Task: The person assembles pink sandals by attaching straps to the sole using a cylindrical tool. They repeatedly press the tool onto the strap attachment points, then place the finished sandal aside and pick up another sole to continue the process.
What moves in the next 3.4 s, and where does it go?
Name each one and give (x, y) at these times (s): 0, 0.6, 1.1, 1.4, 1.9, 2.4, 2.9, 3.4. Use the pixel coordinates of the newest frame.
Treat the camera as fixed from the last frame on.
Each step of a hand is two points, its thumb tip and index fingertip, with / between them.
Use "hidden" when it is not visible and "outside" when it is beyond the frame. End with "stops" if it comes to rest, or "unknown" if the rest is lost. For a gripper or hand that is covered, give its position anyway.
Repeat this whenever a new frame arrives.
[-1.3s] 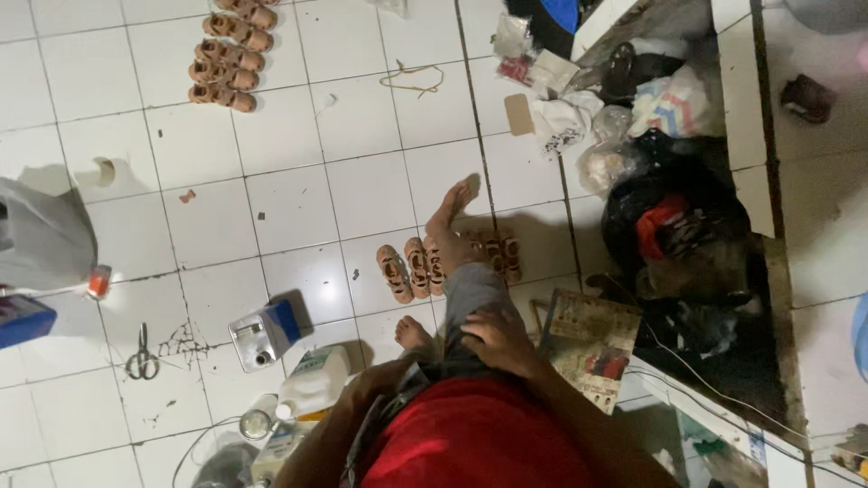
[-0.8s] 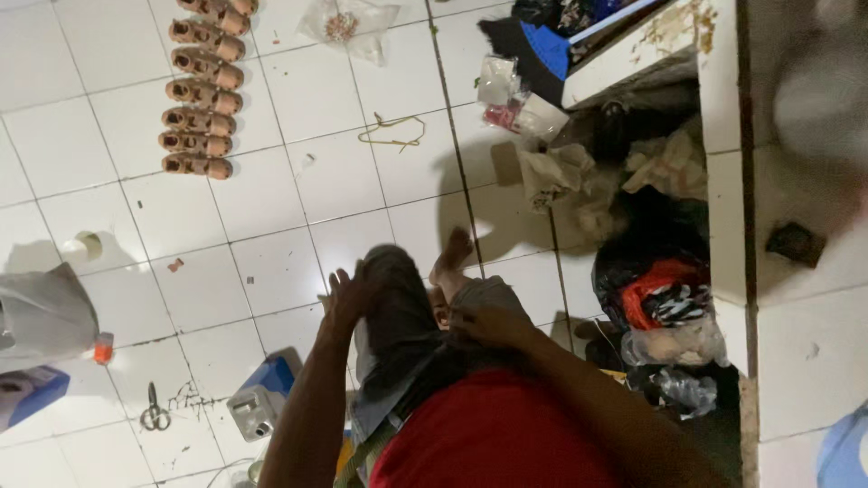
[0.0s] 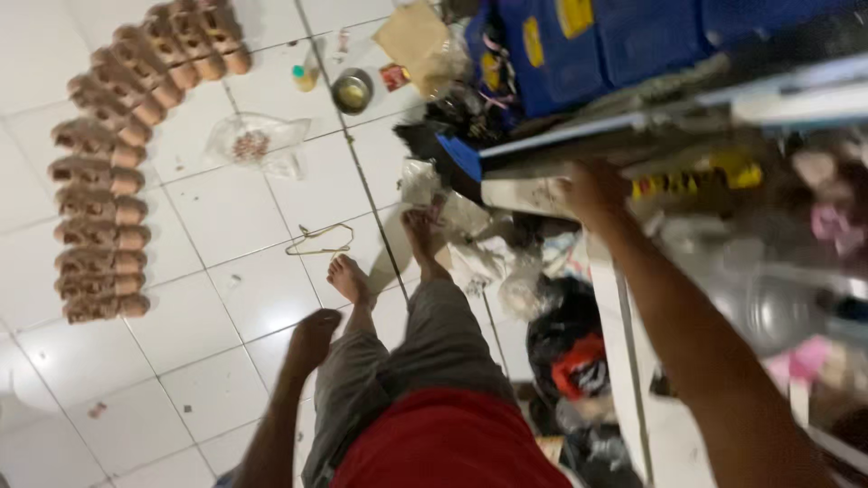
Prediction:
blue broom with black bristles: (483, 155) (479, 158) (445, 165) (297, 282) outside outside outside outside
left hand: (356, 308)/(362, 293) (363, 309)/(357, 312) (348, 337)/(354, 332) (305, 464)/(320, 445) outside outside outside outside
right hand: (548, 176)/(565, 171) (664, 109)/(671, 89) (639, 129)/(637, 115) (390, 258)/(379, 230) outside outside outside outside

